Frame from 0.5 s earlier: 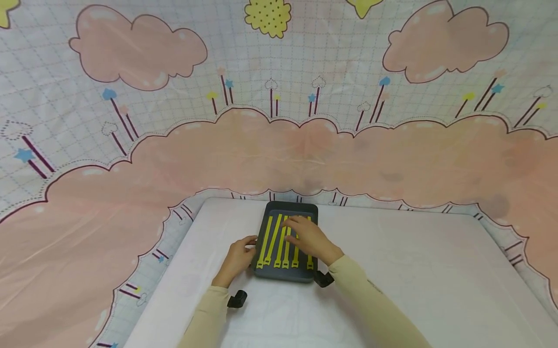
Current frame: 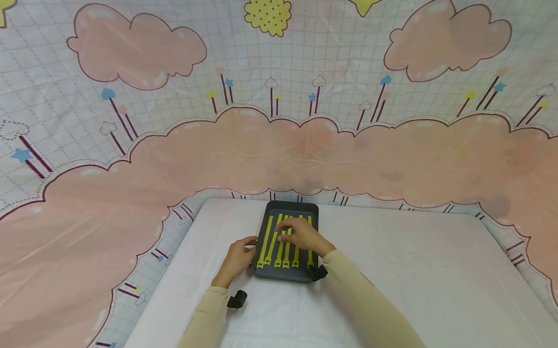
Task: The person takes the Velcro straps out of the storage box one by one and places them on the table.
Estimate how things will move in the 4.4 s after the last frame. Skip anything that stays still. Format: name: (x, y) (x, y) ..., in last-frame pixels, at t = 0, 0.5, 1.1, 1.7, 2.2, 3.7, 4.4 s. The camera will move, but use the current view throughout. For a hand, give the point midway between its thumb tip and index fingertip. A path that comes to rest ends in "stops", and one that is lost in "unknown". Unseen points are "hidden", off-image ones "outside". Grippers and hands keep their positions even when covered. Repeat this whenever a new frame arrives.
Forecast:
right hand: (271, 234) (262, 235) (259, 239) (257, 244) (258, 244) (257, 241) (265, 229)

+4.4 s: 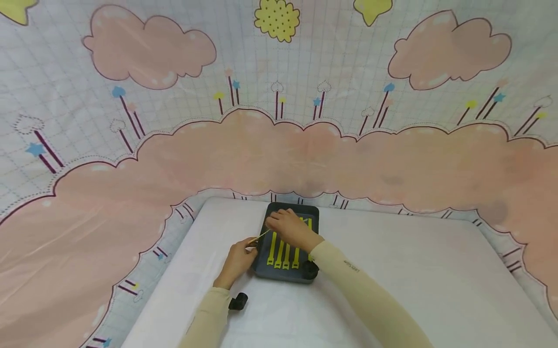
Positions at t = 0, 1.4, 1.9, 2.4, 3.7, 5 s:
yellow Velcro strap: (268, 231) (276, 220) (298, 211) (301, 213) (334, 227) (329, 235)
right hand: (267, 229) (272, 218) (289, 211) (294, 212) (326, 220) (323, 231)

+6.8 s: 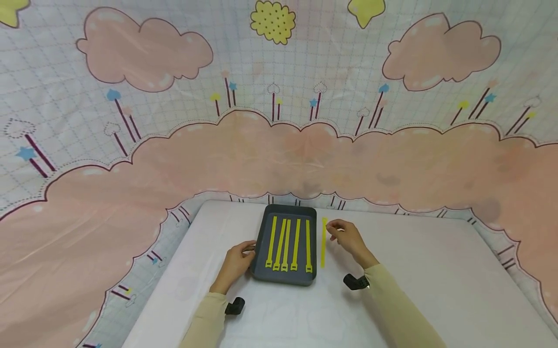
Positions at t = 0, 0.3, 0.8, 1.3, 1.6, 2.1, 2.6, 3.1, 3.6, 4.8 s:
right hand: (321, 226) (318, 226) (308, 226) (297, 229) (290, 231) (280, 234) (270, 234) (265, 238) (264, 244) (263, 243)

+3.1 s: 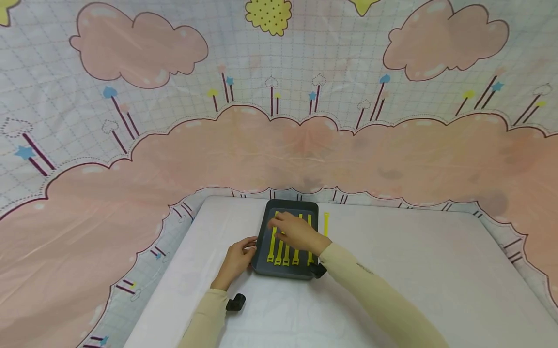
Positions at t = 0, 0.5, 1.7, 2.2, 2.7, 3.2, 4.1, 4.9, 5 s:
yellow Velcro strap: (274, 237) (274, 237) (273, 238) (273, 238) (272, 238) (273, 238) (269, 233) (272, 222) (274, 219)
right hand: (265, 234) (265, 240) (264, 238) (263, 238) (261, 238) (259, 238) (262, 230) (263, 221) (264, 219)

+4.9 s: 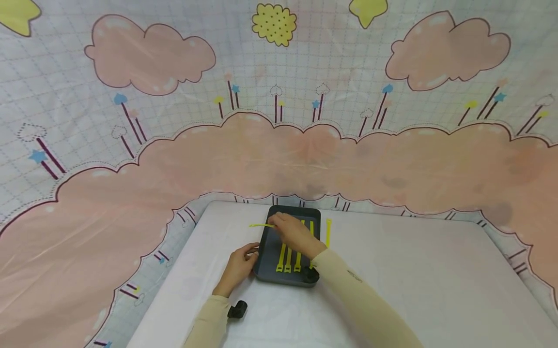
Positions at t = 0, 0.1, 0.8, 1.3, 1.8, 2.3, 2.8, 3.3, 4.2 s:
yellow Velcro strap: (275, 227) (277, 224) (289, 228) (299, 231) (311, 233) (327, 235) (337, 240) stops
right hand: (265, 226) (267, 224) (278, 219) (291, 219) (304, 220) (320, 223) (331, 228) (336, 230) (336, 233)

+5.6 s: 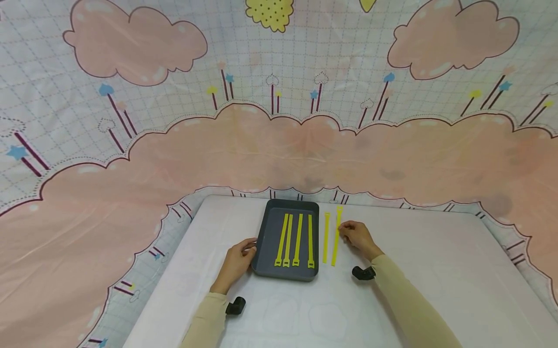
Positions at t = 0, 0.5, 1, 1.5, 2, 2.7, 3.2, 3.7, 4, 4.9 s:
right hand: (334, 228) (334, 228) (334, 227) (336, 227) (338, 227) (336, 230) (332, 226) (324, 224) (320, 223) (302, 228)

